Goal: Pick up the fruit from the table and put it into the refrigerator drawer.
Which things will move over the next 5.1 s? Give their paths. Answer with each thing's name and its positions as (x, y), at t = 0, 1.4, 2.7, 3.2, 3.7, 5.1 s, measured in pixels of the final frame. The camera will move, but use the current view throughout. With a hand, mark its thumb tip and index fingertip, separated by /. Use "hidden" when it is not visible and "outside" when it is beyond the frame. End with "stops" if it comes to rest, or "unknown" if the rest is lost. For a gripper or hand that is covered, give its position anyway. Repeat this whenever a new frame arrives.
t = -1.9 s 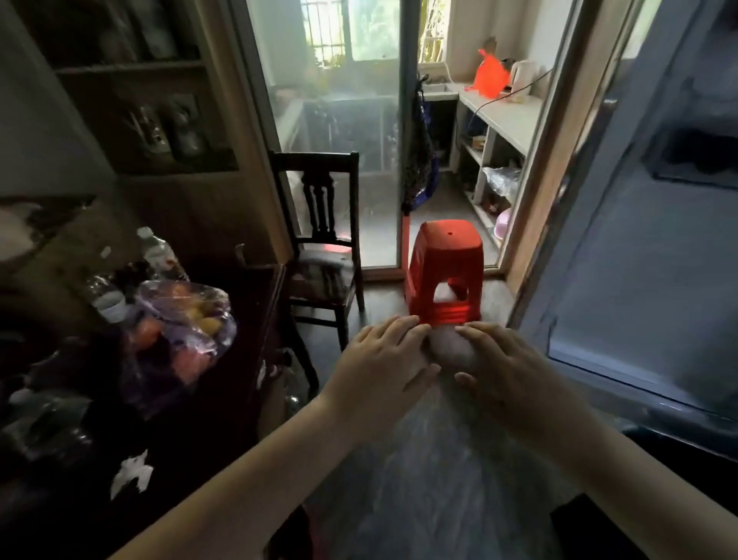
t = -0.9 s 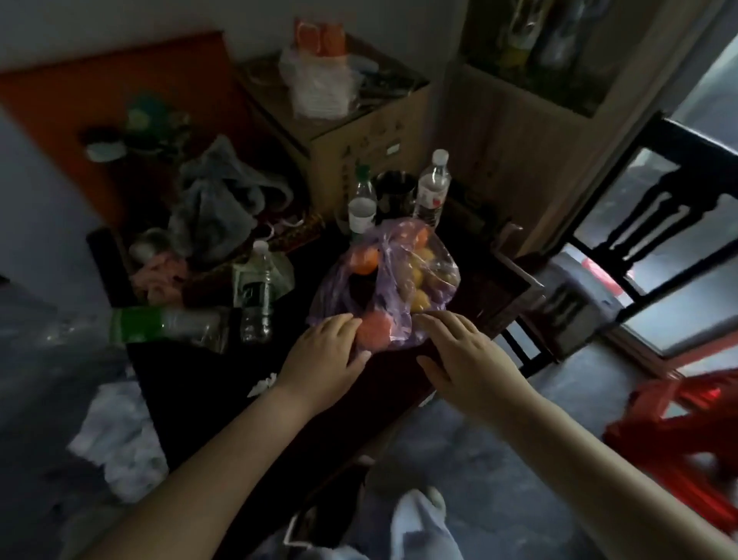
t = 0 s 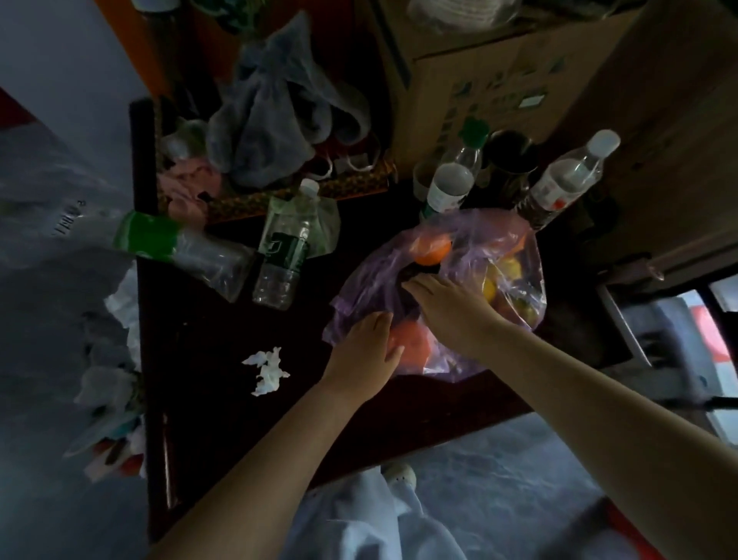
orange: (409, 344) (418, 340) (417, 347) (432, 320) (538, 376) hidden
yellow lemon: (487, 289) (487, 289) (469, 323) (481, 316) (606, 394) hidden
purple plastic bag: (444, 291) (454, 306) (457, 297) (457, 297) (457, 297) hidden
left hand: (399, 346)/(386, 313) (423, 368)/(434, 352) (427, 364)/(423, 317) (439, 341)/(442, 288) (553, 419)/(588, 348) unknown
right hand: (425, 307)/(405, 275) (483, 372)/(484, 331) (465, 339)/(476, 306) (474, 321)/(501, 290) (586, 411)/(644, 374) unknown

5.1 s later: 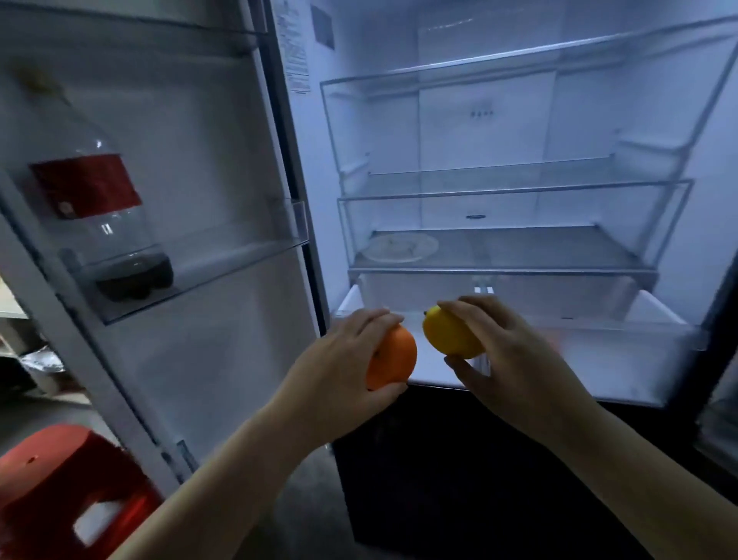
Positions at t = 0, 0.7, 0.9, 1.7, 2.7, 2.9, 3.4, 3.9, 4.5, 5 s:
orange: (390, 356) (428, 288) (413, 278) (405, 285) (404, 285) (404, 285) (407, 282) (476, 265) (557, 287) (582, 316)
yellow lemon: (452, 331) (484, 292) (460, 278) (436, 299) (429, 341) (429, 342) (442, 360) stops
left hand: (409, 384)/(405, 311) (438, 312)/(434, 273) (422, 297)/(415, 270) (415, 299)/(403, 280) (415, 298)/(402, 279) (415, 297)/(401, 279) (416, 299)/(403, 279) (481, 286)/(475, 261) (560, 303)/(563, 280) (583, 329)/(593, 309)
right hand: (446, 367)/(442, 308) (480, 312)/(478, 277) (459, 295)/(454, 269) (436, 305)/(428, 292) (435, 340)/(424, 331) (436, 340)/(425, 331) (444, 301)/(439, 291) (548, 298)/(552, 302) (604, 309)/(606, 322) (597, 306)/(602, 323)

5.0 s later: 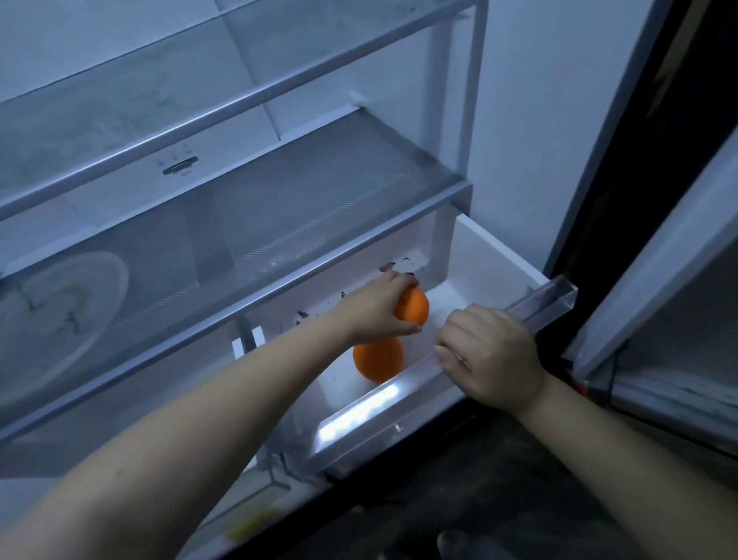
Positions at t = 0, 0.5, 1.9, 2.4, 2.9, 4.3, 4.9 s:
orange: (411, 307) (419, 318) (392, 406) hidden hidden hidden hidden
left hand: (419, 324)/(417, 276) (428, 331)/(428, 290) outside/(44, 508) unknown
right hand: (434, 332)/(447, 342) (429, 336)/(444, 338) (165, 490)/(164, 415) unknown

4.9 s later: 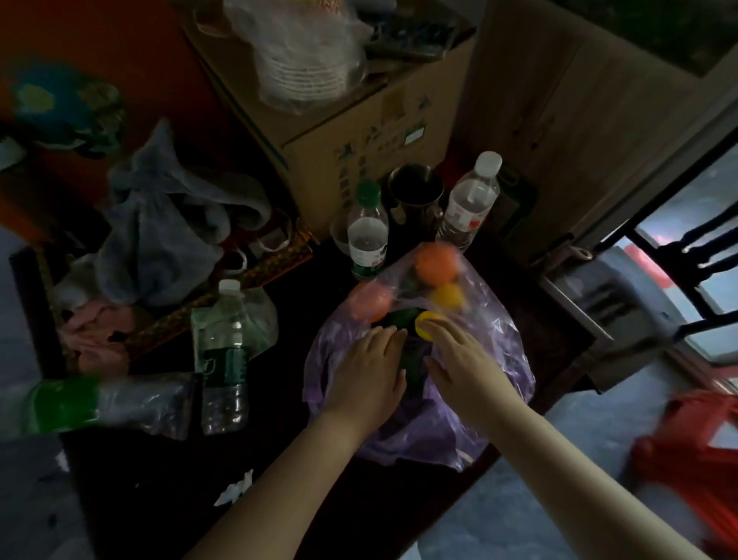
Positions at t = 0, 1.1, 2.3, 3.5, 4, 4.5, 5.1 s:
orange: (370, 301) (375, 305) (515, 408) hidden hidden hidden hidden
yellow lemon: (429, 324) (431, 322) (613, 439) hidden hidden hidden hidden
left hand: (400, 372)/(399, 333) (377, 333)/(380, 282) (522, 451)/(532, 345) unknown
right hand: (427, 354)/(419, 318) (423, 343)/(427, 302) (576, 450)/(607, 385) unknown

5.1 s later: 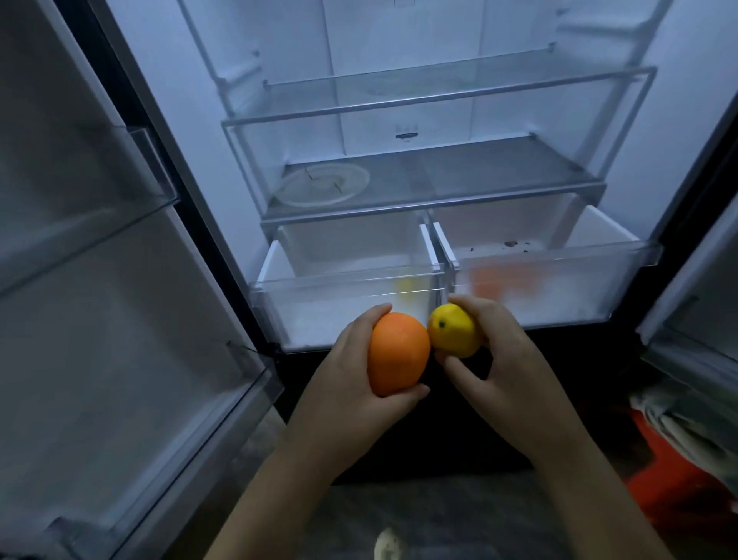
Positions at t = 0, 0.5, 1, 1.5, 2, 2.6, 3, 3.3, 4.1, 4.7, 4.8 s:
orange: (398, 353) (386, 302) (362, 299) (347, 291) (346, 293) (345, 295) (375, 280) (430, 266) (514, 274) (539, 305) (537, 308)
yellow lemon: (454, 330) (411, 235) (388, 231) (370, 265) (372, 290) stops
left hand: (434, 391)/(396, 300) (396, 275)/(375, 223) (371, 255)/(349, 218) (352, 241)/(323, 213) (348, 245)/(318, 213) (353, 251)/(330, 214) (397, 241)/(378, 200) (465, 229)/(451, 184) (553, 236)/(549, 210) (565, 271)/(566, 250) (564, 273)/(565, 252)
right hand: (439, 359)/(443, 301) (401, 255)/(404, 224) (381, 245)/(381, 220) (371, 274)/(360, 260) (376, 300)/(364, 288) (368, 264)/(364, 253) (487, 234)/(483, 232) (535, 239)/(534, 238) (565, 242)/(564, 247) (571, 236)/(565, 248) (572, 236)/(565, 248)

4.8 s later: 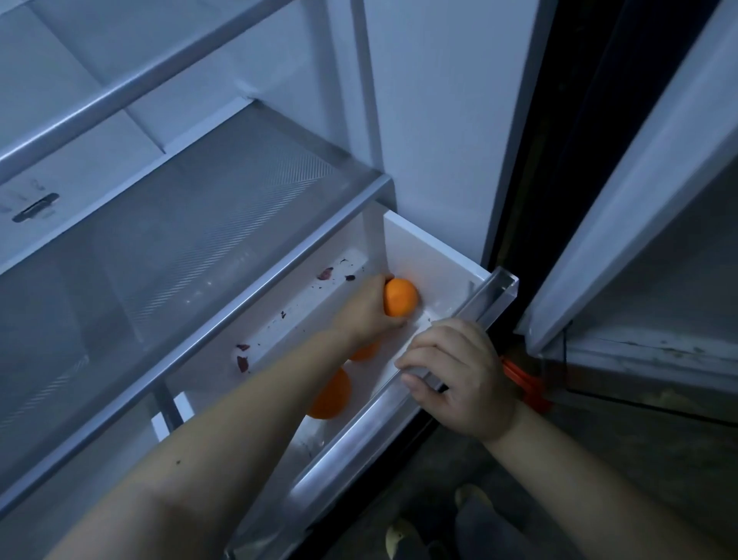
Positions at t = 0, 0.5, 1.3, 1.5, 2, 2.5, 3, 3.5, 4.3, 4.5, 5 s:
left hand: (412, 317)/(396, 275) (412, 319)/(380, 267) (300, 550)/(217, 492) outside unknown
right hand: (402, 356)/(401, 355) (404, 356)/(403, 354) (345, 464)/(339, 435) outside unknown

